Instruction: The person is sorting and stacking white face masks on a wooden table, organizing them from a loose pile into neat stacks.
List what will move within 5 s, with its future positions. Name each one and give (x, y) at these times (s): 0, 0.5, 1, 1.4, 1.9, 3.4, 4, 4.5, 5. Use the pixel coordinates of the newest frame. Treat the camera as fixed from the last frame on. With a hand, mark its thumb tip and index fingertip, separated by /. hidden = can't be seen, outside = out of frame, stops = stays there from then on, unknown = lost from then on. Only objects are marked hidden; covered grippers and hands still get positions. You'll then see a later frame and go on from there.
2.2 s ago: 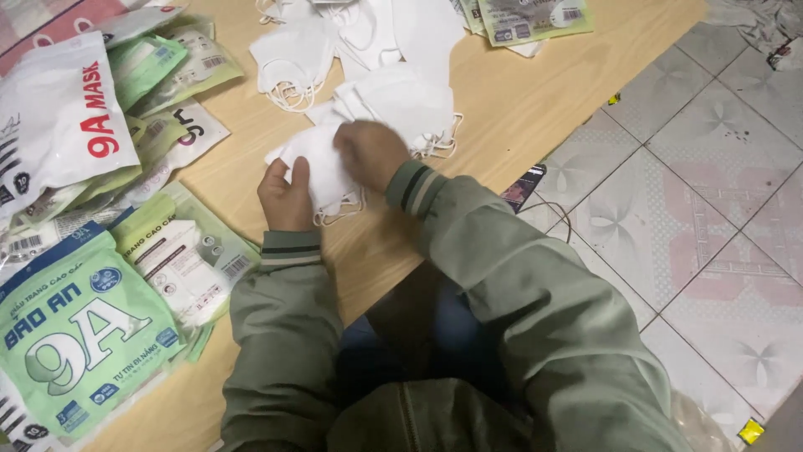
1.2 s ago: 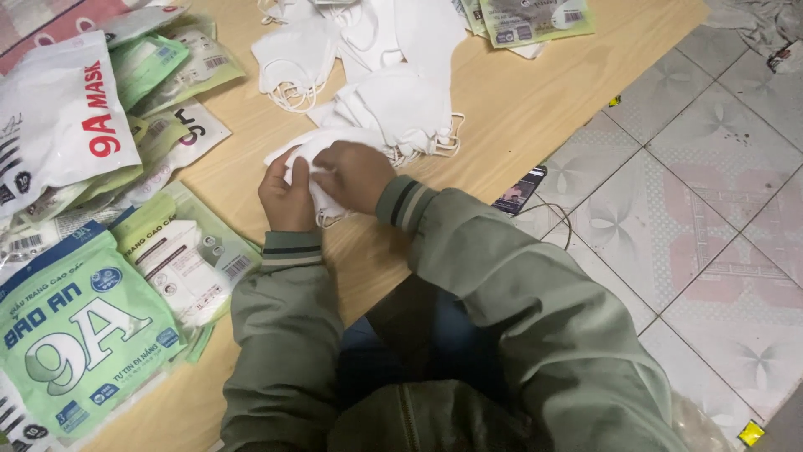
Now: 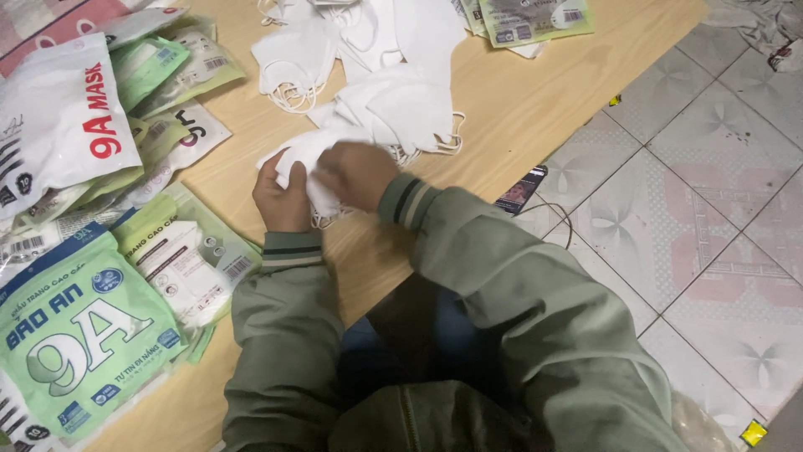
white face mask: (401, 105) (380, 102) (313, 157) (321, 158) hidden hidden hidden hidden hidden
white face mask: hidden hidden hidden hidden hidden (387, 94) (365, 95) (304, 153) (319, 160)
left hand: (300, 164)/(289, 151) (297, 166)/(295, 151) (295, 149)/(297, 147) (288, 164)/(274, 142) (281, 146)/(292, 150) (275, 160)/(272, 151) (270, 151)/(273, 149) (274, 161)/(270, 153) (289, 172)/(292, 157)
right hand: (323, 173)/(320, 165) (406, 121)/(407, 111) (321, 179)/(313, 166) (402, 136)/(402, 117) (354, 140)/(345, 127) (343, 136)/(342, 121) (371, 115)/(366, 107) (339, 142)/(338, 136) (376, 131)/(382, 114)

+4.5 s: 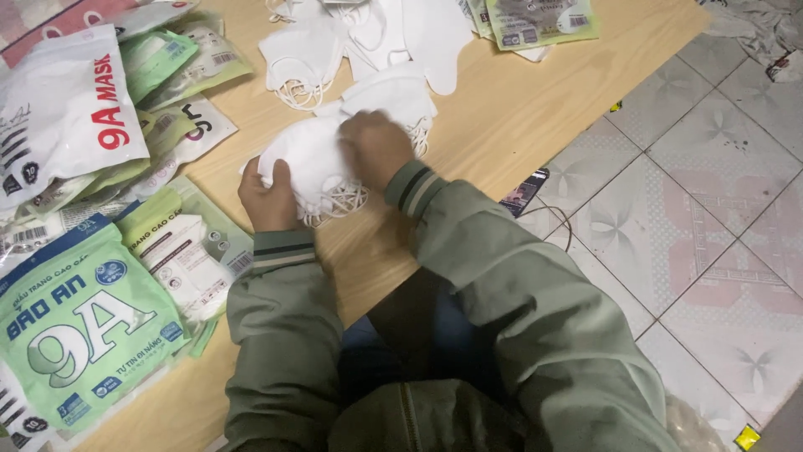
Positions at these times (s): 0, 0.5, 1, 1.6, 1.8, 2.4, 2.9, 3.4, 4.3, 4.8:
stack of white face masks: (311, 168) (327, 173) (331, 176) (338, 193) (336, 195) (332, 182) (319, 172) (335, 180) (339, 177) (329, 173)
white face mask: (309, 153) (324, 161) hidden hidden hidden hidden hidden hidden hidden hidden
white face mask: (391, 98) (381, 98) (376, 103) (320, 142) (321, 148) (334, 144) (349, 111) (330, 147) (337, 159) (326, 160)
white face mask: hidden hidden hidden hidden hidden hidden hidden hidden (382, 93) (375, 108)
left hand: (279, 161)/(276, 153) (294, 172)/(297, 157) (298, 177)/(306, 163) (289, 142)/(304, 138) (305, 157)/(301, 147) (298, 153)/(298, 141) (285, 161)/(289, 146) (261, 138)/(301, 127) (285, 146)/(283, 133) (294, 173)/(289, 150)
right hand: (345, 143)/(343, 137) (381, 133)/(387, 116) (389, 120)/(389, 118) (333, 158)/(341, 154) (323, 168)/(330, 164) (343, 151)/(364, 93) (384, 85)/(388, 87) (368, 113)/(361, 116) (369, 111)/(369, 122) (397, 122)/(395, 112)

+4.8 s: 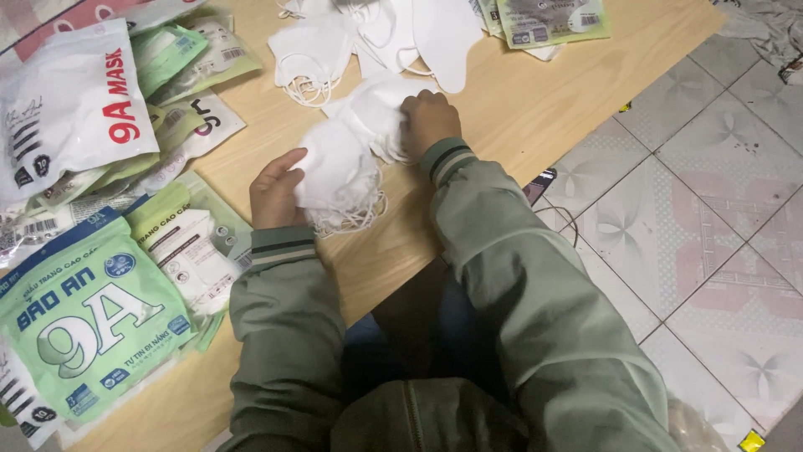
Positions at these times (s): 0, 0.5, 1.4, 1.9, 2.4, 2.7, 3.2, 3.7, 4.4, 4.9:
white face mask: (383, 108) (346, 107) (337, 160) hidden hidden hidden hidden hidden hidden hidden
white face mask: hidden hidden (371, 110) (317, 157) (337, 159) (340, 159) hidden hidden hidden hidden
white face mask: hidden hidden hidden (386, 105) (380, 107) (381, 106) (380, 81) (328, 144) hidden hidden
white face mask: hidden hidden hidden hidden hidden hidden hidden hidden (379, 74) (336, 139)
left hand: (301, 173)/(297, 149) (279, 141)/(311, 155) (304, 169)/(305, 156) (301, 157)/(302, 156) (304, 169)/(307, 156) (304, 167)/(306, 155) (296, 146)/(312, 159) (309, 157)/(304, 151) (307, 156)/(310, 152) (302, 160)/(308, 158)
right hand: (405, 122)/(404, 113) (368, 114)/(370, 116) (401, 104)/(396, 99) (350, 157)/(334, 144) (404, 126)/(399, 125) (392, 141)/(390, 131) (389, 106)/(389, 116) (377, 130)/(373, 119) (395, 94)/(391, 91) (382, 106)/(379, 103)

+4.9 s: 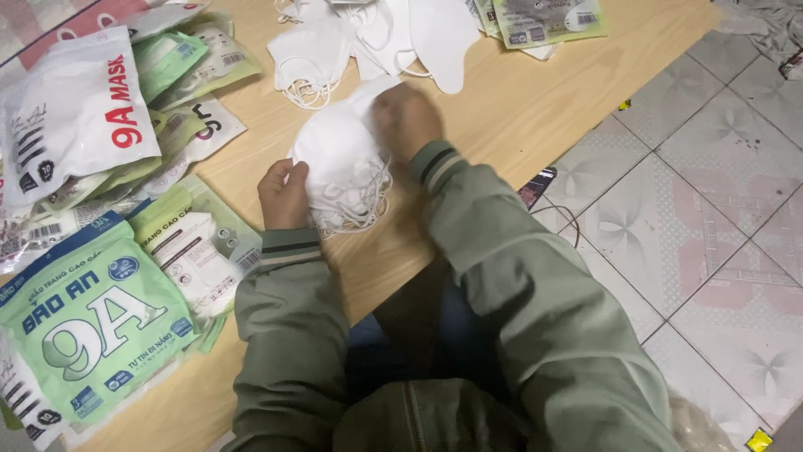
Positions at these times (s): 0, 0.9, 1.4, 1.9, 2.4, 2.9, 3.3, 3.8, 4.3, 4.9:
stack of white face masks: (338, 164) (337, 157) (333, 147) (333, 146) (331, 148) (330, 154) (332, 149) (338, 157) (340, 168) (342, 172)
white face mask: hidden (436, 91) (412, 66) (330, 128) (328, 133) hidden hidden hidden hidden hidden
white face mask: hidden (385, 114) (385, 114) (385, 114) (384, 114) (350, 69) (334, 132) (336, 142) hidden hidden
white face mask: hidden hidden hidden (447, 93) (447, 93) (447, 93) (447, 93) (429, 101) (352, 126) (345, 129)
left hand: (301, 165)/(308, 163) (304, 168)/(306, 165) (296, 153)/(293, 143) (304, 162)/(304, 154) (303, 164)/(303, 156) (307, 162)/(304, 159) (311, 159)/(303, 146) (315, 165)/(270, 129) (310, 144)/(311, 141) (278, 145)/(310, 145)
right hand: (381, 110)/(378, 107) (476, 76)/(476, 91) (453, 50)/(450, 49) (377, 109)/(379, 112) (395, 129)/(395, 118) (391, 85)/(387, 76) (387, 113)/(383, 121) (463, 103)/(462, 101) (362, 124)/(366, 128) (364, 124)/(369, 129)

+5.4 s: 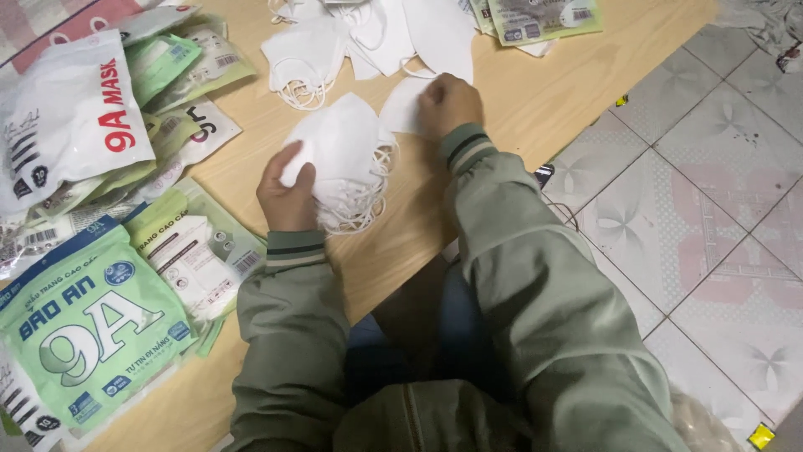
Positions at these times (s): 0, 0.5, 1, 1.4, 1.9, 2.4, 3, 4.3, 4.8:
stack of white face masks: (339, 157) (341, 158) (334, 164) (349, 142) (417, 81) (399, 84) stops
white face mask: (408, 105) (403, 94) (314, 148) (249, 152) (334, 149) (344, 160) (349, 164) hidden hidden
small stack of white face masks: hidden hidden hidden hidden hidden hidden hidden (334, 167) (308, 149)
left hand: (309, 166)/(297, 144) (311, 168)/(316, 157) (296, 157)/(292, 155) (229, 167)/(211, 158) (304, 160)/(294, 144) (315, 164)/(310, 154) (303, 165)/(305, 152) (304, 160)/(307, 151) (285, 159)/(288, 163)
right hand: (434, 97)/(428, 100) (429, 94)/(429, 103) (332, 156)/(335, 144) (316, 192)/(308, 184) (370, 132)/(375, 116) (449, 91)/(435, 91) (430, 95)/(415, 85) (407, 93)/(399, 94) (311, 175)/(315, 176)

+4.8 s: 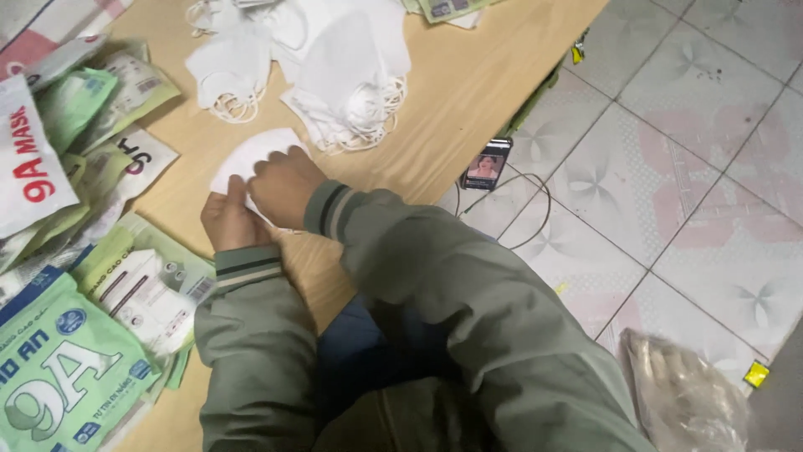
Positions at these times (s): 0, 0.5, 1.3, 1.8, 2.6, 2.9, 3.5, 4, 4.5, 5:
small stack of white face masks: (253, 169) (270, 176) (278, 178) (278, 177) (271, 180) (275, 179) (271, 180) (277, 177) stops
white face mask: hidden hidden (297, 89) (271, 169) hidden hidden hidden hidden hidden hidden
white face mask: hidden hidden hidden hidden (307, 75) (310, 73) (257, 118) (255, 170) hidden hidden
white face mask: hidden hidden hidden hidden hidden hidden (311, 75) (319, 81) (271, 119) (260, 169)
left hand: (234, 182)/(238, 185) (239, 183)/(192, 155) (227, 161)/(243, 159) (248, 180)/(218, 158) (250, 172)/(252, 166) (243, 180)/(219, 159) (203, 156)/(243, 159) (247, 179)/(223, 155) (223, 157)/(248, 159) (247, 180)/(223, 157)
right hand: (257, 196)/(263, 196) (345, 97)/(344, 96) (316, 114)/(308, 107) (340, 116)/(337, 98) (277, 183)/(268, 175) (336, 116)/(334, 96) (281, 140)/(278, 132) (343, 115)/(339, 100) (295, 140)/(291, 129) (335, 110)/(333, 103)

